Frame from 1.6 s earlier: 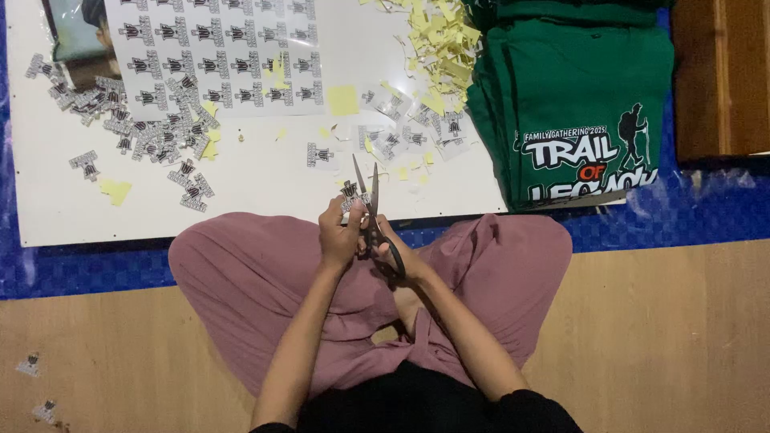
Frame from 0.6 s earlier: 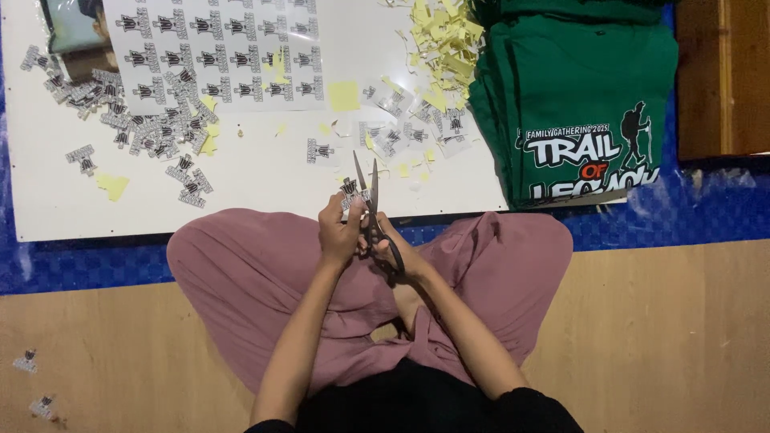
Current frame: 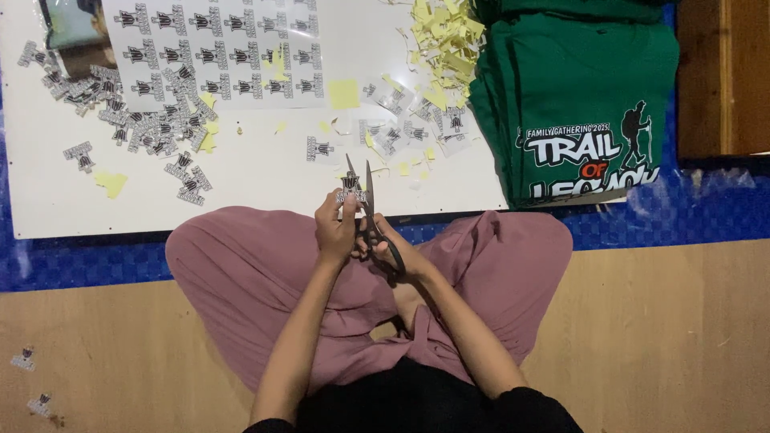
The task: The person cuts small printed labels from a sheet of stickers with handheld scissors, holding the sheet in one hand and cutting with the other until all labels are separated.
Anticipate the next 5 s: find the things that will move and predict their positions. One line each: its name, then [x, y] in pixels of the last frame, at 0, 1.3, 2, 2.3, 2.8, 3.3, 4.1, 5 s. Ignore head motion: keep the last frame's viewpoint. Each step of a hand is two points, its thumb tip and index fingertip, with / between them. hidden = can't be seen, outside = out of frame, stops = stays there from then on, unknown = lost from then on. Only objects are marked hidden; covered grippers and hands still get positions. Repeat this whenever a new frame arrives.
right hand: [382, 245]/[358, 233] [385, 248]/[357, 232] [381, 243]/[356, 229] [379, 245]/[357, 231] [387, 236]/[365, 218] [381, 240]/[361, 226] [383, 239]/[360, 227] [385, 247]/[358, 233]

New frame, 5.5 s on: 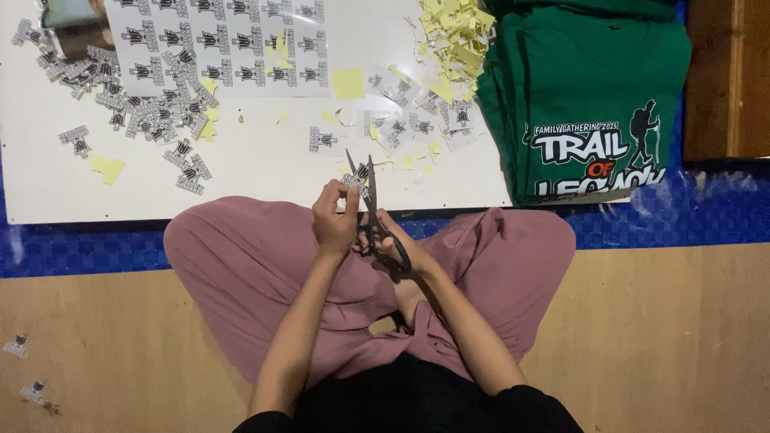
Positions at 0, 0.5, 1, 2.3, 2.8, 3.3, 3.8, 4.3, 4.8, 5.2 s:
small printed label: [359, 179] [360, 177] [358, 180] [361, 192] stops
left hand: [355, 185]/[352, 203] [357, 186]/[352, 204] [356, 186]/[353, 202] [370, 194]/[368, 205] [360, 193]/[360, 202] [361, 196]/[360, 201] [358, 194]/[358, 201] [370, 195]/[368, 207] [370, 194]/[369, 202] [358, 191]/[364, 196]
right hand: [387, 241]/[359, 230] [382, 240]/[357, 228] [386, 240]/[360, 228] [387, 239]/[359, 219] [380, 238]/[353, 221] [389, 239]/[358, 224] [381, 243]/[354, 226] [386, 243]/[355, 222] [389, 238]/[358, 211] [383, 243]/[351, 225]

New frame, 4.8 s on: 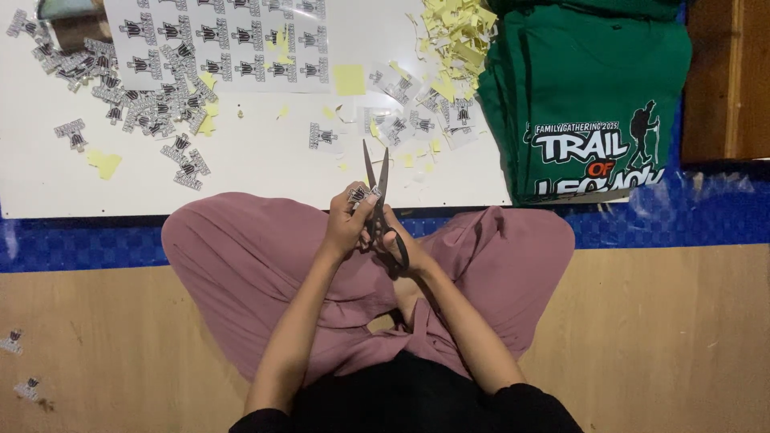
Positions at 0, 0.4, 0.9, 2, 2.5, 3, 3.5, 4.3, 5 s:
small printed label: [360, 196] [359, 191] [359, 186] [360, 179] stops
left hand: [371, 192]/[369, 200] [359, 189]/[364, 194] [361, 185]/[363, 200] [353, 181]/[352, 199] [359, 182]/[356, 200] stops
right hand: [390, 237]/[358, 209] [384, 242]/[352, 223] [386, 238]/[360, 223] stops

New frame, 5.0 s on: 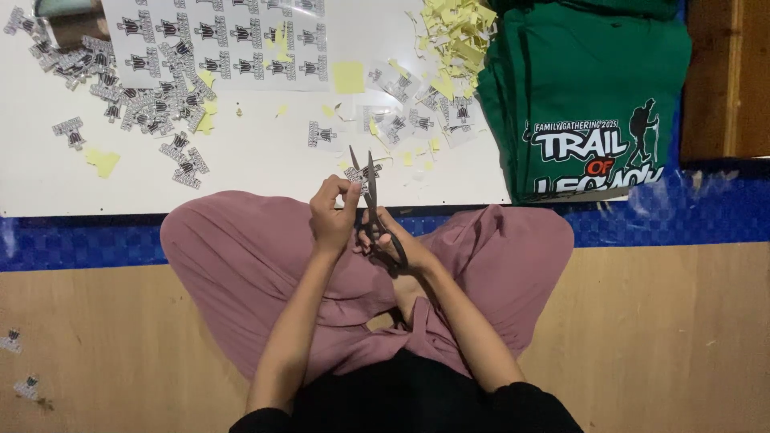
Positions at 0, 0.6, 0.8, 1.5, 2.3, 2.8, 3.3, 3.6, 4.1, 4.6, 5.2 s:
black-handled scissors: [372, 214] [372, 214] [372, 212] [376, 207] [422, 178] [464, 174] [467, 170] [470, 165] [476, 177] [457, 173] [437, 171]
small printed label: [361, 176] [360, 176] [359, 179] [365, 180] [253, 161] stops
small printed label: [322, 133] [322, 133] [322, 133] [322, 133] [322, 133] [322, 133] [322, 133] [322, 133] [322, 133] [322, 133] [353, 158]
left hand: [359, 182]/[355, 199] [359, 182]/[353, 199] [360, 182]/[353, 200] [368, 189]/[358, 206] [317, 165]/[336, 166] [355, 157]/[328, 129] [383, 188]/[340, 150] [408, 178]/[382, 138] [433, 111]/[416, 81] [330, 158]/[300, 128] [349, 167]/[327, 155]
right hand: [383, 237]/[360, 224] [384, 238]/[359, 226] [383, 237]/[358, 224] [383, 234]/[356, 218] [424, 193]/[407, 179] [451, 175]/[453, 170] [450, 171]/[453, 166] [452, 167]/[456, 161] [463, 175]/[466, 168] [437, 179]/[445, 169] [416, 184]/[422, 172]

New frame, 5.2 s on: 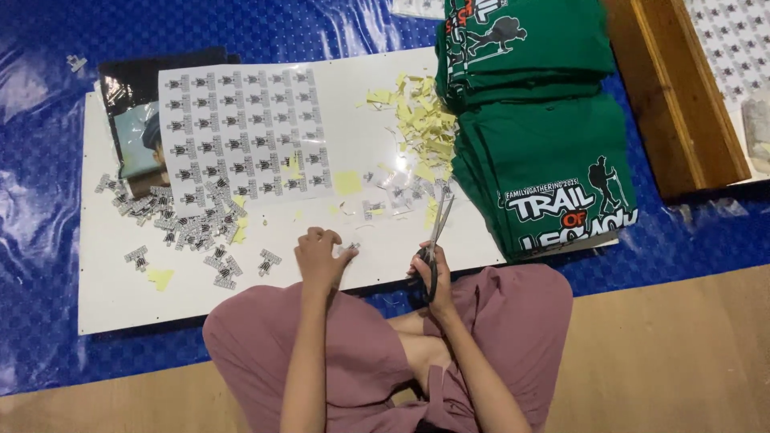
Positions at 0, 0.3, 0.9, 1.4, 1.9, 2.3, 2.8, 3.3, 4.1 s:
black-handled scissors: [432, 244] [432, 245] [418, 247] [424, 247] [416, 247] [381, 266] [389, 267] stops
small printed label: [345, 249] [341, 246] [375, 247] [387, 264] [365, 246] [368, 240] [372, 237] [375, 234] [375, 231]
left hand: [356, 252]/[338, 245] [350, 232]/[338, 236] [371, 242]/[378, 240] [397, 263]/[392, 267] [365, 239]/[367, 242] [364, 244]/[362, 246] [373, 245]/[373, 256] stops
right hand: [415, 258]/[420, 247] [415, 258]/[419, 247] [402, 263]/[404, 245] [401, 263]/[412, 248] [406, 263]/[403, 250] [375, 291]/[372, 276] [384, 281]/[378, 271] stops

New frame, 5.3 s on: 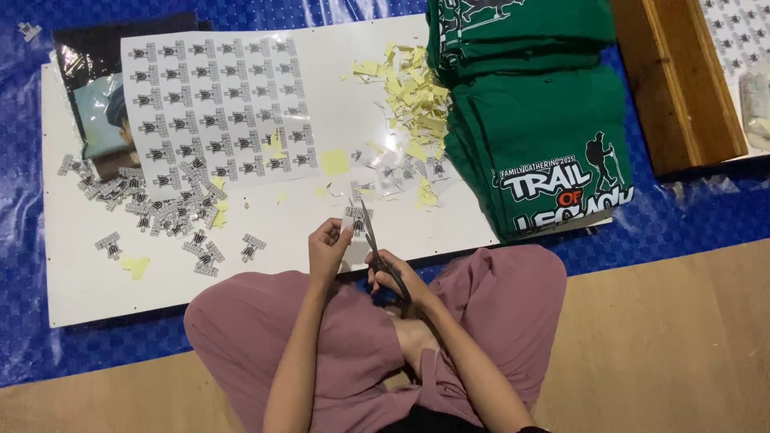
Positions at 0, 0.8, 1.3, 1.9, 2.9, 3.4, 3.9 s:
left hand: [348, 228]/[349, 230] [352, 229]/[353, 231] [352, 229]/[352, 233] [351, 229]/[351, 234] [360, 234]/[357, 245] [363, 236]/[358, 249] [368, 236]/[361, 254]
right hand: [372, 274]/[363, 262] [373, 272]/[364, 266] [373, 271]/[365, 266] [374, 270]/[368, 267] [389, 272]/[365, 266] stops

